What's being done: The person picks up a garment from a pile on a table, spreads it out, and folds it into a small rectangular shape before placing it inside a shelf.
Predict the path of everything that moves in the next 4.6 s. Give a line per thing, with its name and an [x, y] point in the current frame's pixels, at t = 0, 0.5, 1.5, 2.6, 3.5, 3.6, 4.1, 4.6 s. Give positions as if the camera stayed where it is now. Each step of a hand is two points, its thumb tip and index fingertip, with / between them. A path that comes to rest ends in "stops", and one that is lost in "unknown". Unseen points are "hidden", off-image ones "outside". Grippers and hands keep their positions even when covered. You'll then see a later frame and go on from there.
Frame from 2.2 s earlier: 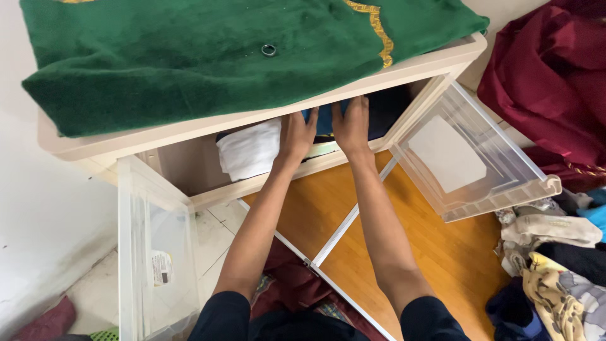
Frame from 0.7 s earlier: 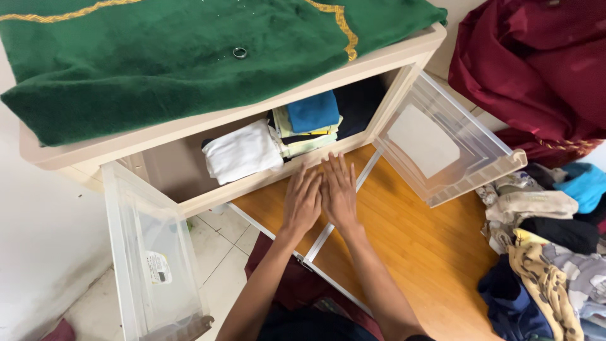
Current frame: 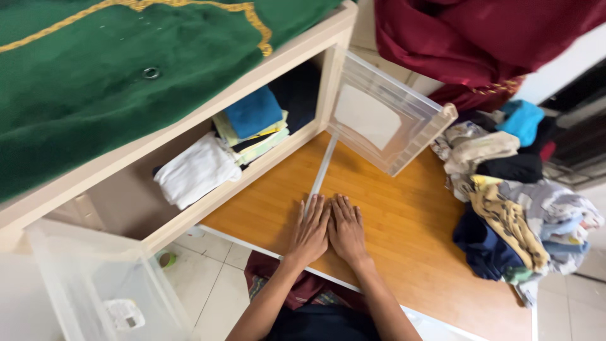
grey baby onesie with white animal print: [542, 204] [542, 204] [542, 204] [533, 219] [513, 213] [516, 212] [521, 207] [507, 186]
tan garment with black polka dots: [507, 223] [507, 223] [507, 223] [498, 214] [471, 251] stops
left hand: [323, 229]/[326, 206] [369, 240]/[382, 220] [402, 253]/[406, 229] [552, 245]/[554, 229] [548, 206]/[556, 197] [560, 202]/[572, 192] [555, 199]/[570, 185] [552, 182]/[565, 164]
right hand: [330, 218]/[336, 199] [383, 234]/[391, 219] [414, 258]/[427, 245] [563, 250]/[579, 257] [538, 250]/[561, 253] [530, 249]/[549, 251] [521, 254]/[540, 250] [508, 271]/[532, 258]

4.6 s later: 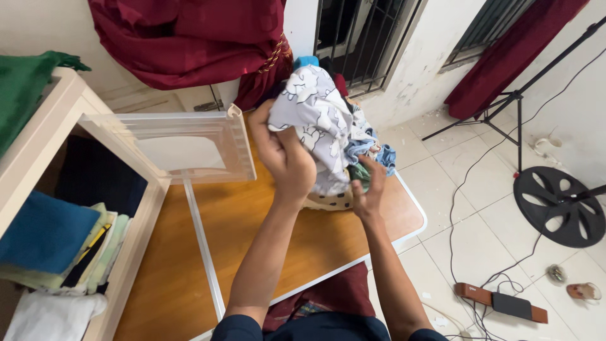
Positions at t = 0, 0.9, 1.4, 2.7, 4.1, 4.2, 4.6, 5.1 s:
grey baby onesie with white animal print: [317, 123] [270, 210] [258, 216] [276, 231] [262, 227] [260, 224] [273, 232] [272, 233]
tan garment with black polka dots: [329, 200] [329, 200] [329, 200] [314, 184] [277, 170] stops
left hand: [285, 122]/[280, 104] [231, 188]/[225, 181] [195, 225]/[201, 212] [275, 226]/[260, 212] [240, 222]/[236, 213] [231, 216]/[227, 206] [249, 230]/[236, 214] [234, 233]/[234, 229]
right hand: [354, 180]/[362, 158] [308, 221]/[301, 212] [341, 187]/[328, 182] [323, 198]/[349, 185] [305, 215]/[307, 213] [318, 209]/[319, 207] [337, 202]/[335, 194] [302, 233]/[294, 220]

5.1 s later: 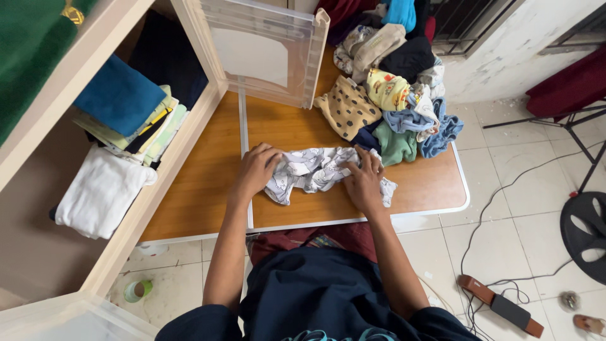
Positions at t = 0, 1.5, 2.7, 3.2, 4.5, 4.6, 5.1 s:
grey baby onesie with white animal print: [316, 170] [301, 166] [303, 177] [307, 173] [307, 156] [308, 161] [305, 173]
left hand: [281, 156]/[282, 152] [218, 132]/[223, 133] [268, 131]/[266, 128] [303, 150]/[284, 119] [302, 186]/[298, 181] [301, 192]/[297, 188] [241, 161]/[218, 153]
right hand: [346, 180]/[343, 164] [386, 168]/[380, 180] [372, 174]/[374, 157] [384, 158]/[391, 161] [336, 178]/[343, 166] [335, 185]/[341, 173] [357, 188]/[359, 187]

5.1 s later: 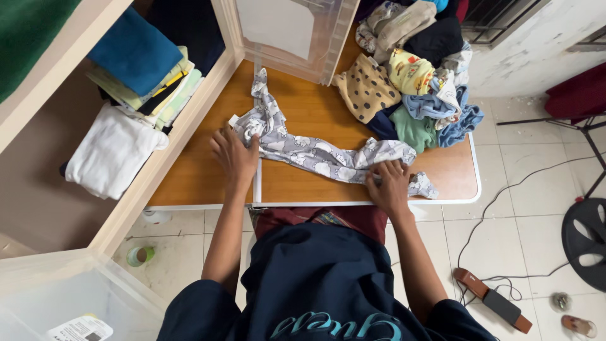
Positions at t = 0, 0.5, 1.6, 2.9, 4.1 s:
grey baby onesie with white animal print: [317, 154] [302, 158] [286, 150] [296, 151] [299, 145]
left hand: [253, 135]/[230, 124] [267, 142]/[254, 137] [241, 150]/[234, 150] [286, 142]/[275, 128] [299, 155]/[284, 111]
right hand: [369, 174]/[372, 174] [287, 152]/[288, 134] [294, 95]/[295, 102] [319, 137]/[331, 127] [393, 156]/[397, 146]

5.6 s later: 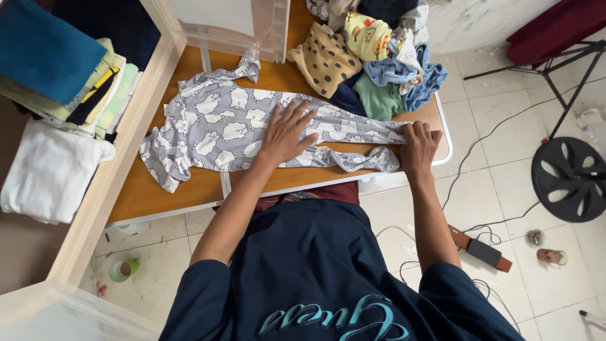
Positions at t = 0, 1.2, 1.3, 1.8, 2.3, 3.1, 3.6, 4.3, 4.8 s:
left hand: [315, 135]/[312, 110] [340, 151]/[329, 147] [340, 154]/[330, 145] [337, 137]/[330, 133] [338, 143]/[329, 135] [342, 135]/[346, 119] [343, 155]/[348, 124] [374, 114]/[376, 97] [367, 131]/[376, 117]
right hand: [406, 136]/[402, 130] [402, 157]/[394, 163] [406, 159]/[396, 164] [385, 167]/[390, 167] [401, 148]/[399, 141] [401, 123]/[404, 119] [405, 113]/[408, 113] [405, 119]/[408, 119] [412, 114]/[414, 116]

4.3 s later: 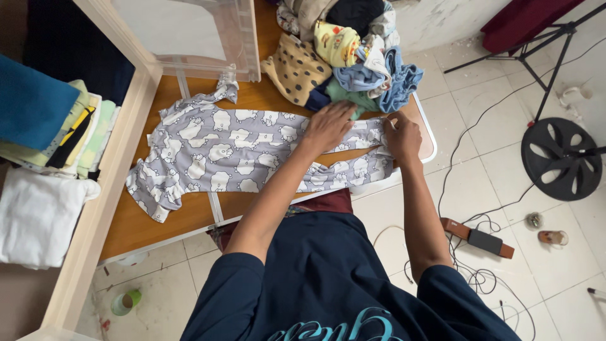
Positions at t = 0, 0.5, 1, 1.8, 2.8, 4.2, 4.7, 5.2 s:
left hand: [353, 122]/[353, 104] [349, 139]/[355, 124] [350, 152]/[353, 128] [354, 163]/[361, 140] [380, 147]/[380, 145] [374, 160]/[370, 144] [377, 164]/[379, 149] [382, 172]/[386, 145]
right hand: [385, 122]/[388, 121] [391, 116]/[393, 118] [400, 114]/[404, 118] [396, 115]/[400, 115] [392, 115]/[396, 116] [410, 140]/[413, 139] [406, 145]/[411, 144] [389, 160]/[403, 152]

